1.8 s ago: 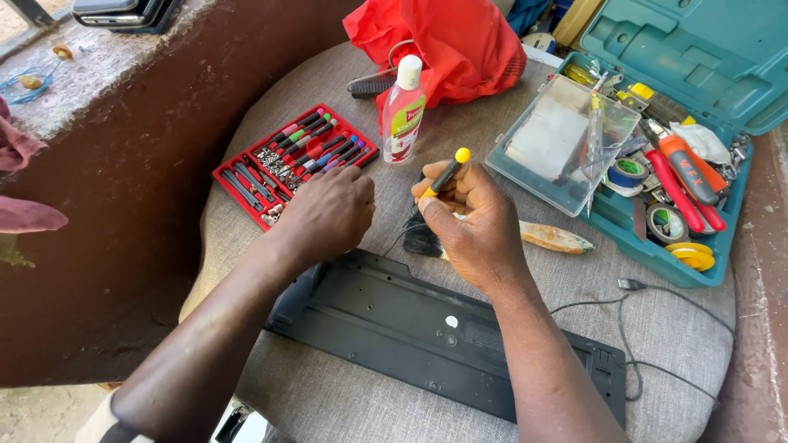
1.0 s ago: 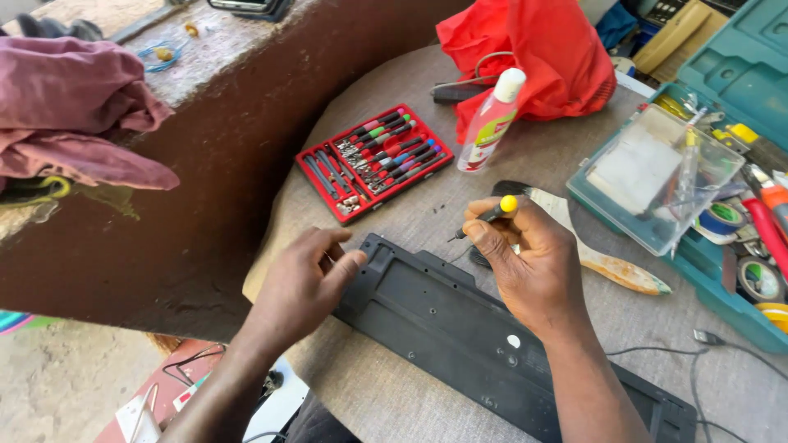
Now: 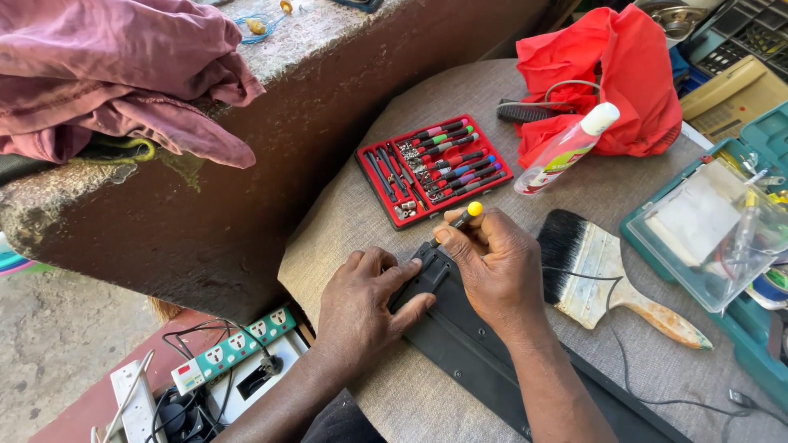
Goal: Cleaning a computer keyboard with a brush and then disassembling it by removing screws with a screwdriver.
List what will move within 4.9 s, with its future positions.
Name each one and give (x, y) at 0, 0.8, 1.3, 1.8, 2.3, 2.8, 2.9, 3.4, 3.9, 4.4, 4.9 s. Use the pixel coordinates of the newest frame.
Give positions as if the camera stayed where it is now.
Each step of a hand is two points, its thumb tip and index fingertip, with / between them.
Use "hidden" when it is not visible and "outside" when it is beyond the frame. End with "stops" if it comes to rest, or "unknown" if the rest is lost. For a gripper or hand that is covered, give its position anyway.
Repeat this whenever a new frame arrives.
yellow-capped precision screwdriver: (458, 223) (456, 227) (447, 222) (436, 218) (434, 220) (456, 217) (457, 219) (445, 233) (439, 235) stops
left hand: (430, 298)/(418, 264) (431, 297)/(419, 265) (430, 299)/(418, 264) (430, 298)/(418, 266) (428, 300)/(417, 268) (430, 294)/(416, 265) (428, 295)/(416, 266) (427, 294)/(416, 267) (431, 296)/(420, 265) (431, 297)/(418, 267) (439, 249)/(436, 247)
right hand: (442, 231)/(451, 222) (440, 233)/(446, 223) (426, 231)/(450, 233) (425, 226)/(433, 227) (424, 225)/(423, 220) (435, 233)/(433, 230) (432, 228)/(429, 226) (449, 221)/(464, 235) (442, 217)/(447, 224) (441, 231)/(437, 234) (430, 240)/(424, 222)

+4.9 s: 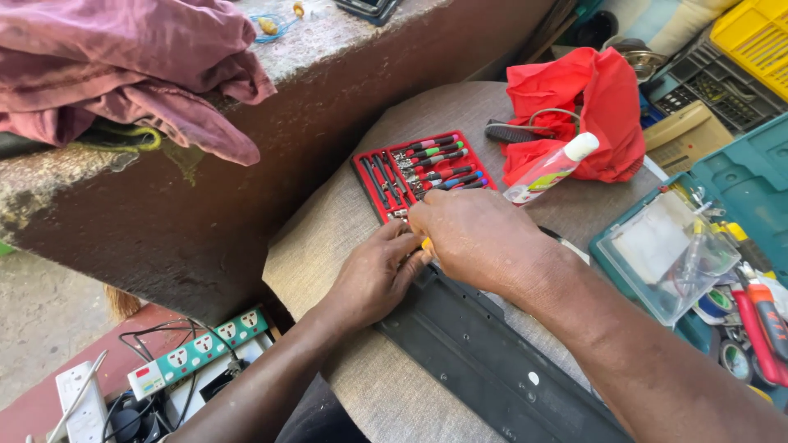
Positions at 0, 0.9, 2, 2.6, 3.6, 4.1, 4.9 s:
yellow-capped precision screwdriver: (428, 245) (419, 238) (467, 243) (495, 243) stops
left hand: (432, 255)/(428, 253) (430, 254)/(408, 254) (427, 274)/(433, 266) (424, 275)/(430, 257) (396, 159)/(389, 178) (400, 150)/(394, 167) (389, 144)/(405, 146)
right hand: (425, 245)/(420, 228) (405, 238)/(411, 222) (447, 252)/(455, 233) (482, 241)/(483, 238) (481, 241)/(483, 243) stops

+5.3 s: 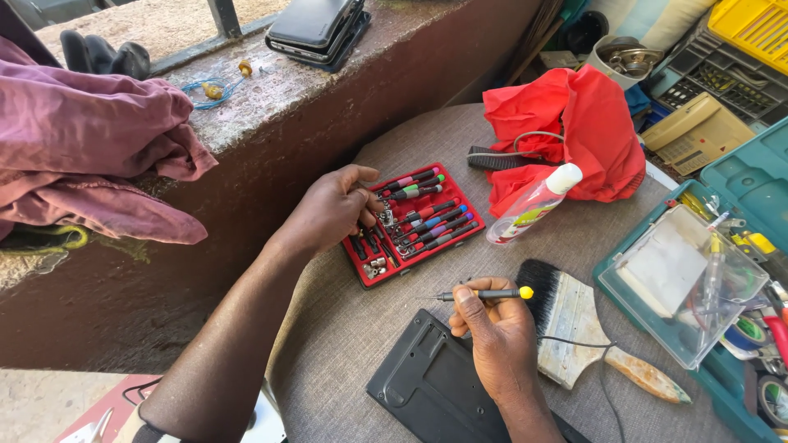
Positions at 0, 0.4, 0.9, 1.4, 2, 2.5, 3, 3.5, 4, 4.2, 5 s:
left hand: (359, 193)/(378, 177) (370, 204)/(382, 188) (367, 214)/(382, 203) (374, 205)/(382, 218) (344, 175)/(354, 174) (367, 198)/(368, 208) (364, 197)/(359, 212) (351, 186)/(359, 194) (384, 236)/(381, 240) (387, 235)/(388, 247) (397, 240)/(388, 252)

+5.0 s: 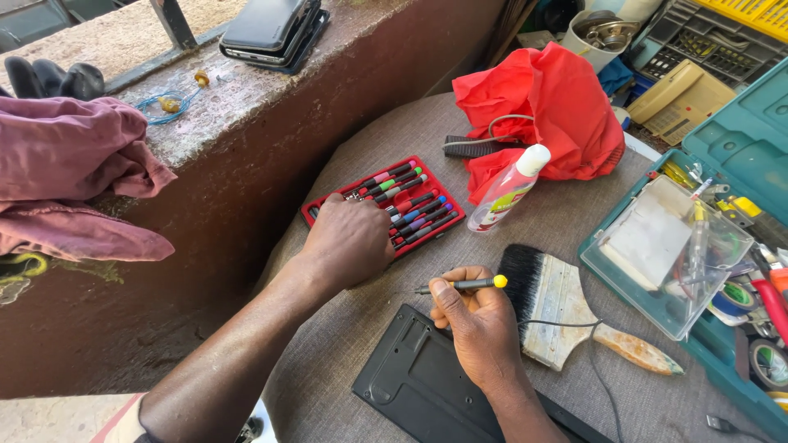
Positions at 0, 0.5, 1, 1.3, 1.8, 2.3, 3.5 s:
yellow-capped precision screwdriver: (462, 285) (460, 284) (458, 284) (451, 311) stops
purple-capped precision screwdriver: (422, 221) (422, 221) (418, 216) (408, 199) (451, 299) (456, 288) (461, 284)
left hand: (374, 236)/(366, 250) (376, 233)/(373, 253) (369, 214)/(367, 227) (340, 229)/(340, 244) (381, 340)/(380, 353) (391, 358)/(396, 337) (390, 361)/(383, 321)
right hand: (437, 281)/(443, 284) (440, 281)/(440, 278) (446, 278)/(449, 267) (476, 277)/(505, 253) (457, 294)/(454, 278) (436, 297)/(442, 289) (442, 284)/(454, 273)

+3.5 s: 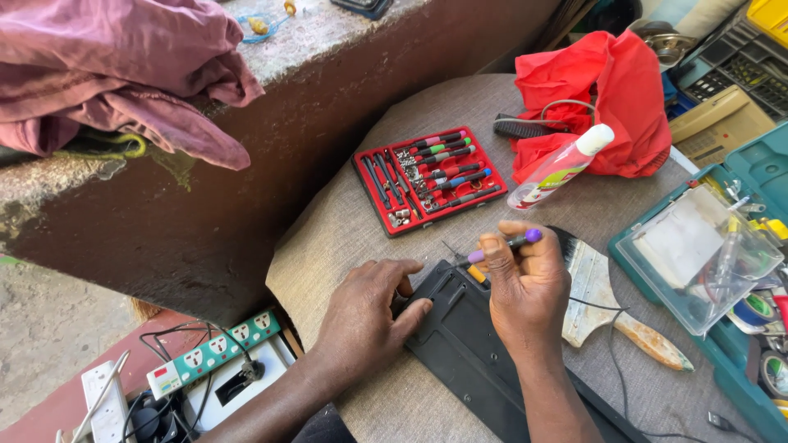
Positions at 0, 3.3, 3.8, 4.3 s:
clear plastic box with hinged lid: (697, 252) (675, 241) (664, 235) (664, 235)
thin metal tweezers: hidden hidden (786, 205) (643, 178)
right hand: (490, 239)/(501, 231) (682, 257)/(688, 245) outside (677, 181)/(663, 184)

